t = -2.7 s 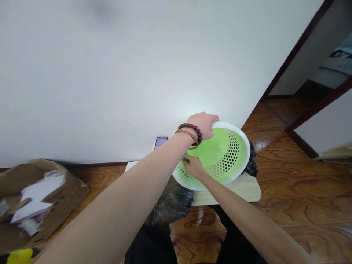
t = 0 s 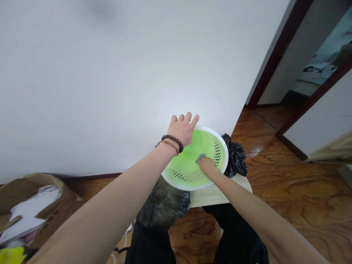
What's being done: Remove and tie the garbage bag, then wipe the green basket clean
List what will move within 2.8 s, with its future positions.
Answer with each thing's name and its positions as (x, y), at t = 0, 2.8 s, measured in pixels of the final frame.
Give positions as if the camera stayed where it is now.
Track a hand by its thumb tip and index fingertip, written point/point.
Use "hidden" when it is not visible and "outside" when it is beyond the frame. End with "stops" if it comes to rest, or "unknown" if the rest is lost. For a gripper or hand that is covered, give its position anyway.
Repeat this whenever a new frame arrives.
left hand: (189, 131)/(198, 119) (197, 138)/(205, 136)

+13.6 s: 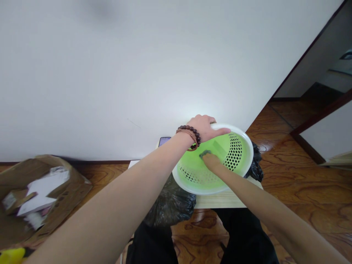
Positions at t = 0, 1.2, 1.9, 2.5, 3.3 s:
small gray cleaning cloth: hidden (188, 159) (208, 157) (207, 154) (210, 152)
left hand: (227, 130)/(215, 127) (228, 130)/(216, 126) (201, 134)/(212, 116) (204, 129)/(210, 126) (218, 129)/(229, 116)

